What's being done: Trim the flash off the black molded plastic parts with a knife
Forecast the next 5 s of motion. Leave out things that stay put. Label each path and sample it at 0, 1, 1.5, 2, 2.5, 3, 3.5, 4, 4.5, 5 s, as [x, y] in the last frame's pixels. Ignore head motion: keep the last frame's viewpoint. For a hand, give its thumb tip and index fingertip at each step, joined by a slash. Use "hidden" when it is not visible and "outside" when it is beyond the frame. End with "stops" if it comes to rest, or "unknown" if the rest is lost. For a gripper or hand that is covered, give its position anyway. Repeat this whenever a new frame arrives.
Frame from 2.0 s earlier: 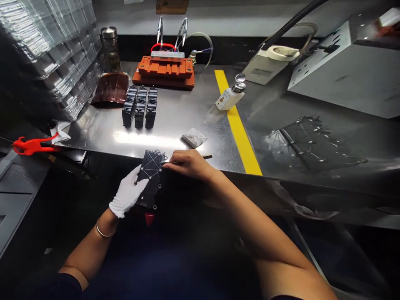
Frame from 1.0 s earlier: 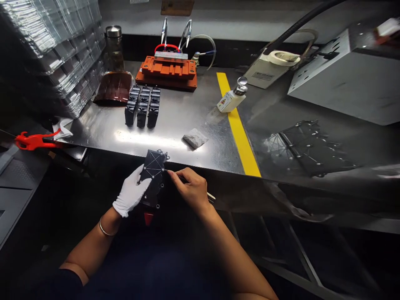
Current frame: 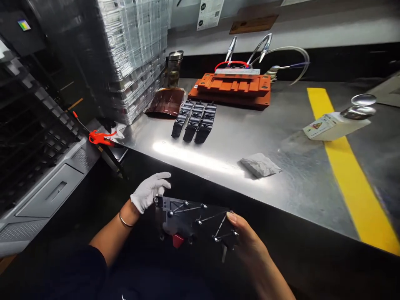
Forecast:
black molded plastic part: [196, 223] [169, 205] [164, 207] [163, 198] [162, 177] [154, 186] [148, 177] [158, 181] [170, 191] [163, 186]
slim craft knife: [222, 217] [183, 218] [188, 213] [207, 215] [197, 204] [187, 208] [197, 217] [204, 215] [209, 203] [192, 226]
left hand: [171, 193]/[175, 186] [172, 197]/[174, 185] [163, 193]/[164, 187] [169, 203]/[168, 197] [172, 181]/[164, 169] [176, 193]/[148, 168] [163, 183]/[149, 164] [175, 192]/[156, 167] [175, 197]/[172, 182] [166, 177]/[165, 178]
right hand: [221, 212]/[217, 225] [180, 218]/[174, 212] [183, 212]/[177, 207] [197, 210]/[196, 199] [192, 204]/[193, 197] [186, 206]/[182, 206] [192, 216]/[190, 213] [196, 211]/[194, 207] [202, 200]/[201, 199] [186, 225]/[181, 219]

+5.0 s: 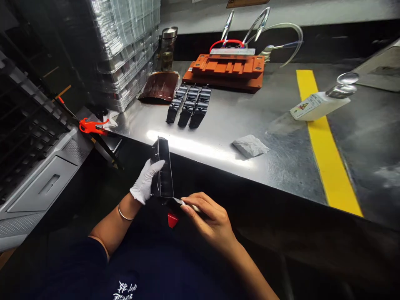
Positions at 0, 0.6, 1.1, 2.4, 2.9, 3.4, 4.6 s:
black molded plastic part: [161, 171] [172, 179] [179, 207] [178, 209] [177, 205] [179, 192] [178, 194]
slim craft knife: [191, 206] [195, 202] [218, 174] [223, 194] [222, 187] [241, 207] [218, 207]
left hand: [164, 162]/[163, 164] [176, 173]/[175, 169] [179, 204]/[186, 193] [181, 207]/[185, 198] [183, 201]/[182, 189] [174, 207]/[169, 178] [180, 206]/[173, 185]
right hand: [184, 205]/[180, 201] [187, 200]/[182, 197] [207, 168]/[203, 169] [205, 180]/[196, 182] [217, 185]/[207, 189] [202, 204]/[219, 214] [208, 204]/[212, 211]

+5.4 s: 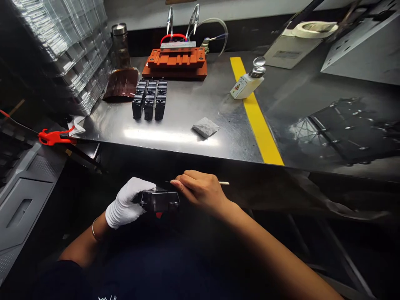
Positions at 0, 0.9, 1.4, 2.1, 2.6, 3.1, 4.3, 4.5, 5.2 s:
black molded plastic part: [159, 201] [156, 204] [155, 202] [159, 206] [149, 179] [148, 183] [144, 184] [147, 186] [149, 185]
slim craft knife: [198, 182] [192, 193] [189, 194] [197, 189] [180, 179] [176, 183] [175, 183] [177, 190] [181, 208]
left hand: [155, 206]/[155, 196] [153, 206]/[156, 195] [155, 201]/[158, 194] [150, 194]/[161, 187] [146, 177]/[151, 174] [145, 177]/[153, 176] [144, 184]/[151, 181] [147, 200]/[153, 180] [148, 190]/[153, 177]
right hand: [175, 182]/[181, 189] [171, 223]/[187, 208] [169, 212]/[184, 203] [182, 192]/[183, 197] [180, 175]/[166, 175] [168, 182]/[167, 182] [170, 181]/[168, 182] [177, 186]/[171, 196] [167, 223]/[177, 213]

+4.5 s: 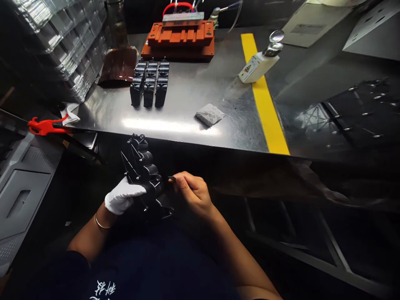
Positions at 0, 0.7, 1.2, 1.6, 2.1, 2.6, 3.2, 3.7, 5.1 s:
black molded plastic part: [144, 178] [147, 177] [145, 175] [149, 180] [167, 163] [141, 171] [145, 172] [138, 172] [144, 174]
slim craft knife: [176, 181] [180, 199] [182, 189] [192, 185] [215, 173] [189, 185] [189, 180] [175, 176] [178, 190]
left hand: [144, 192]/[151, 171] [145, 181]/[151, 168] [146, 175]/[154, 172] [143, 172]/[160, 176] [143, 171]/[156, 183] [143, 176]/[146, 163] [146, 174]/[153, 170] [140, 187]/[145, 171] [147, 177]/[152, 173]
right hand: [176, 177]/[169, 187] [165, 215]/[175, 204] [168, 197]/[175, 192] [185, 188]/[180, 187] [192, 170]/[195, 152] [170, 186]/[162, 183] [171, 180]/[170, 185] [174, 177]/[167, 180] [163, 195]/[175, 193]

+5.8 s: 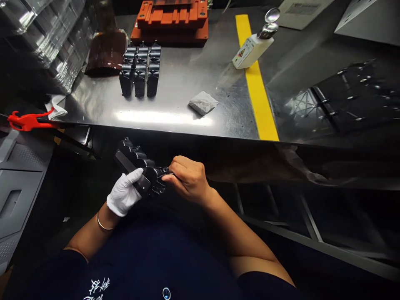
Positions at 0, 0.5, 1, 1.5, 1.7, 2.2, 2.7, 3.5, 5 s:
black molded plastic part: [141, 168] [146, 172] [145, 175] [132, 161] [134, 161] [138, 164] [141, 166] [139, 167] [137, 165]
slim craft knife: [173, 173] [178, 164] [190, 162] [174, 157] [168, 163] [169, 169] [168, 168] [170, 170] [169, 165]
left hand: [143, 168]/[148, 164] [138, 165]/[145, 159] [139, 166]/[147, 160] [128, 162]/[133, 151] [135, 165]/[141, 156] [141, 168]/[145, 166] [134, 166]/[134, 161] [136, 168]/[144, 154] [142, 168]/[143, 161]
right hand: [161, 177]/[172, 180] [172, 164]/[171, 170] [168, 170]/[179, 176] [176, 153]/[166, 164] [168, 163]/[159, 162] [165, 166]/[158, 170] [167, 170]/[161, 172] [166, 171]/[160, 173] [167, 166]/[160, 171]

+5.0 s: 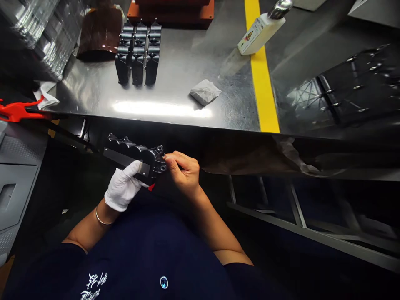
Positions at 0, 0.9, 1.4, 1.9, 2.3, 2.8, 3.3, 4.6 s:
black molded plastic part: [134, 158] [134, 168] [121, 156] [121, 156] [129, 159] [126, 156] [126, 154] [140, 162]
slim craft knife: [168, 157] [170, 164] [171, 168] [170, 164] [185, 148] [187, 165] [190, 181] [190, 165]
left hand: [140, 161]/[140, 154] [139, 169]/[138, 162] [141, 168]/[136, 149] [144, 168]/[140, 152] [151, 175]/[149, 177] [141, 162]/[140, 155] [139, 159]/[141, 153] [141, 161]/[143, 165]
right hand: [166, 158]/[158, 163] [171, 144]/[164, 152] [166, 168]/[165, 179] [165, 162]/[163, 170] [183, 149]/[179, 145] [166, 160]/[165, 165] [166, 189]/[173, 194] [157, 188]/[169, 171]

